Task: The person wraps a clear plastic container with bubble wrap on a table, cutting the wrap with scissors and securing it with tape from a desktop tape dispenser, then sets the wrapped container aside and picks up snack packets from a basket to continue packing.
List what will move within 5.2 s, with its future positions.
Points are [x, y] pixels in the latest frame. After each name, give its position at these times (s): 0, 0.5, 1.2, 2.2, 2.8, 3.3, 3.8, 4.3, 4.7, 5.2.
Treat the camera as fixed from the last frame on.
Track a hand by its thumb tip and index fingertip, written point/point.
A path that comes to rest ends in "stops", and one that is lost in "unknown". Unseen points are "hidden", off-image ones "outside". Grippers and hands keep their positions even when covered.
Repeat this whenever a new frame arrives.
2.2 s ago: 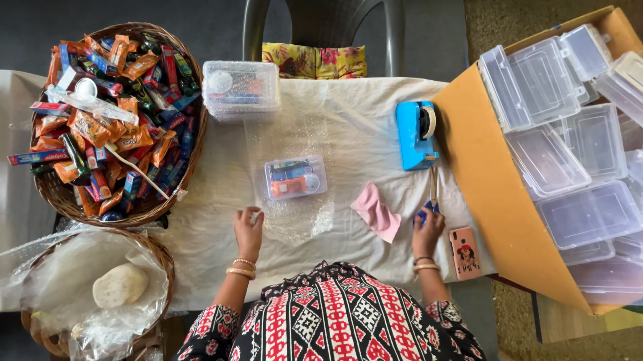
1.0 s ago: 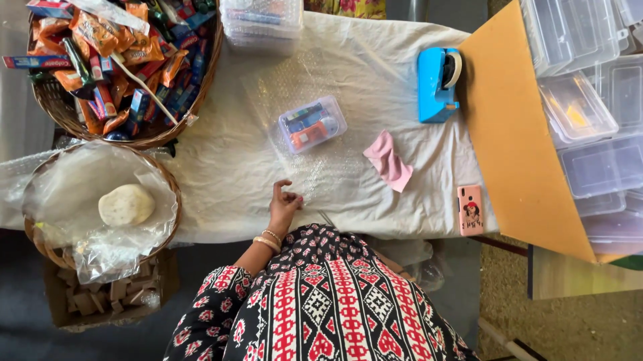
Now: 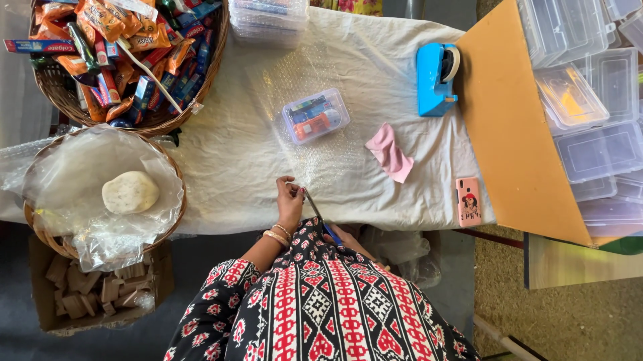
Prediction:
blue-handled scissors: [323, 220] [322, 217] [320, 207] [316, 196] [317, 198] [321, 202] [321, 202] [316, 195] [310, 188] [309, 186]
left hand: [303, 190]/[293, 180] [303, 190]/[294, 181] [308, 189]/[298, 181] [312, 193]/[301, 185] [300, 173]/[299, 178] [300, 172]/[302, 178] [300, 172]/[302, 177] [298, 173]/[299, 177] [299, 174]/[301, 178] [289, 166]/[290, 172]
right hand: [324, 233]/[325, 231] [322, 232]/[325, 233] [320, 219]/[324, 219] [317, 205]/[320, 212] [317, 205]/[318, 213] [323, 213]/[322, 218] [322, 215]/[323, 217] [317, 206]/[318, 209] [311, 196]/[314, 203] [312, 193]/[312, 201]

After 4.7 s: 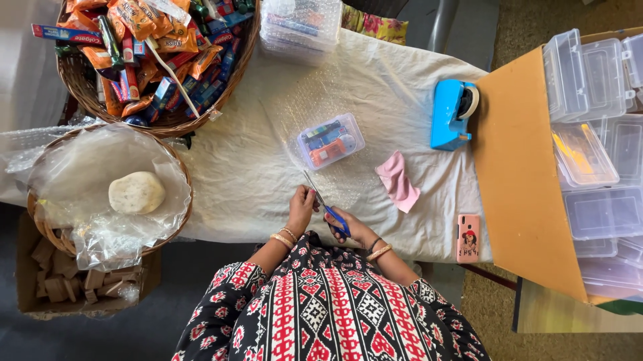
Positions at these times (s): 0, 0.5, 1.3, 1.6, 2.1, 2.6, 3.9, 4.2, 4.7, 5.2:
left hand: [313, 189]/[314, 193] [305, 181]/[305, 187] [304, 181]/[306, 186] [302, 182]/[304, 186] [301, 182]/[303, 186] [301, 183]/[303, 187] [302, 184]/[303, 188] [299, 175]/[298, 180] stops

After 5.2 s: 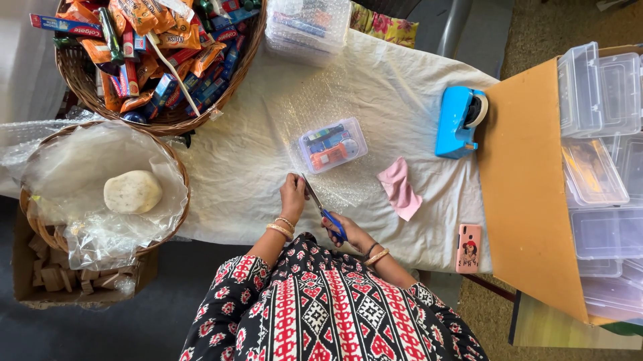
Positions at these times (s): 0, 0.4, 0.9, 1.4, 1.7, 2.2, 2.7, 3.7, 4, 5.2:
blue-handled scissors: [321, 210] [321, 207] [320, 206] [321, 206] [321, 207] [317, 194] [314, 185] stops
left hand: [302, 177]/[302, 182] [303, 177]/[303, 182] [303, 177]/[304, 182] [304, 177]/[304, 181] [304, 177]/[305, 182] [305, 177]/[307, 182] [306, 176]/[307, 181] [297, 153]/[296, 156] stops
right hand: [323, 217]/[322, 226] [322, 216]/[322, 225] [322, 214]/[321, 223] [323, 215]/[322, 226] [322, 215]/[322, 226] [318, 203]/[318, 211] [315, 193]/[315, 201] stops

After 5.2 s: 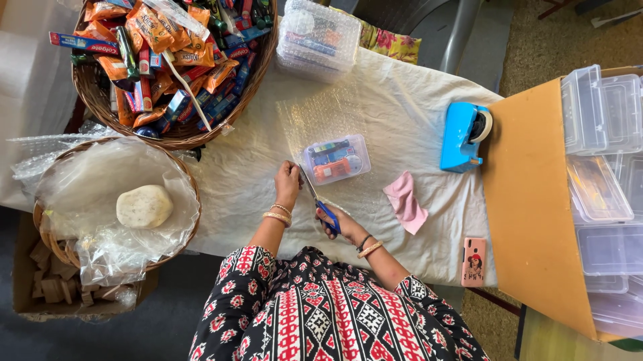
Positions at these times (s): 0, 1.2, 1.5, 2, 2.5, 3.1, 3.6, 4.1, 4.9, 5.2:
blue-handled scissors: [316, 201] [311, 180] [310, 179] [308, 173] [304, 166] [304, 159] [303, 154] [302, 148] [300, 141] [298, 138]
bubble wrap sheet: [330, 154] [331, 152] [329, 151] [330, 151] [333, 149] [332, 146] [334, 143] [334, 140] stops
left hand: [297, 165]/[298, 169] [299, 165]/[300, 170] [290, 157]/[291, 161] [287, 136]/[288, 139] [290, 137]/[289, 140] [291, 138]/[291, 142] stops
right hand: [318, 209]/[317, 219] [309, 189]/[311, 193] [309, 187]/[310, 195] [307, 179]/[307, 193] [301, 172]/[300, 185] [302, 166]/[302, 178] [302, 159]/[304, 175] [302, 153]/[305, 170] [298, 149]/[302, 159] [297, 144]/[301, 157]

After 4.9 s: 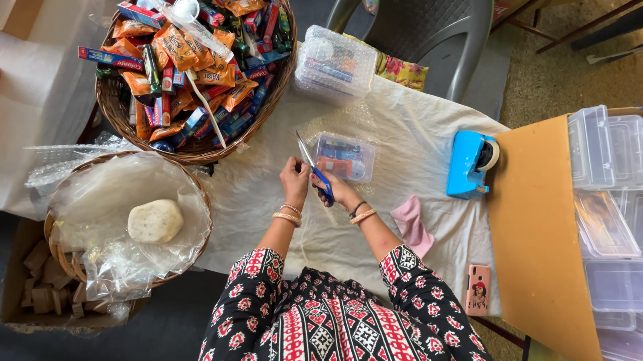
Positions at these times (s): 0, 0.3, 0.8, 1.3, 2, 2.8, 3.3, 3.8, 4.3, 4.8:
blue-handled scissors: [314, 168] [313, 165] [313, 160] [381, 210] [438, 243] stops
thin bubble wrap strip: hidden hidden [317, 199] hidden hidden [456, 261] [467, 268] [497, 356] [429, 349] [420, 348]
left hand: [305, 163]/[302, 165] [307, 164]/[304, 166] [308, 166]/[306, 169] [273, 198]/[264, 186] [309, 246]/[322, 238] [454, 253]/[471, 259] [454, 286]/[467, 287] [427, 265]/[444, 269] [383, 250]/[394, 252] [369, 242]/[381, 242]
right hand: [310, 175]/[313, 184] [310, 169]/[313, 182] [310, 166]/[312, 177] [374, 221]/[385, 210] [383, 241]/[391, 224] [459, 261]/[448, 264] [478, 263]/[466, 265] [535, 360]/outside [431, 344]/[426, 344] [420, 341]/[408, 344]

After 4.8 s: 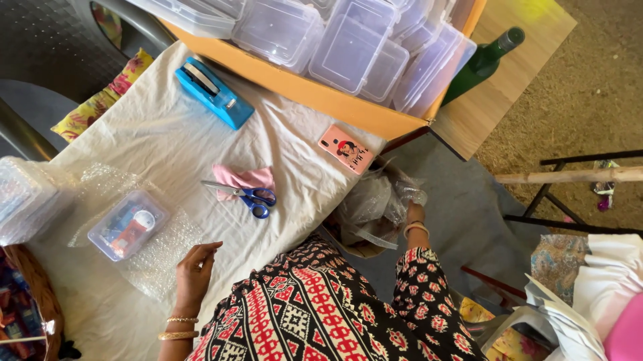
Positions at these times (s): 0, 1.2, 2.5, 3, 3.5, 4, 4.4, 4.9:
bubble wrap sheet: [139, 233] [139, 233] [137, 247] [125, 248] [131, 249] [95, 244] [109, 236] [100, 238]
pink cloth: [242, 180] [218, 200] [257, 176] stops
left hand: [213, 254]/[220, 242] [152, 277]/[131, 281] [102, 254]/[105, 249] [145, 247]/[124, 223] [138, 249]/[115, 230] [95, 228]/[90, 230] [98, 229]/[94, 233] [85, 229]/[87, 222]
right hand: [408, 196]/[408, 205] [251, 201]/[244, 188] [164, 189]/[153, 185] [183, 202]/[168, 200] [196, 253]/[188, 251] [137, 230]/[129, 223] [147, 211]/[148, 207] [142, 231]/[126, 233]

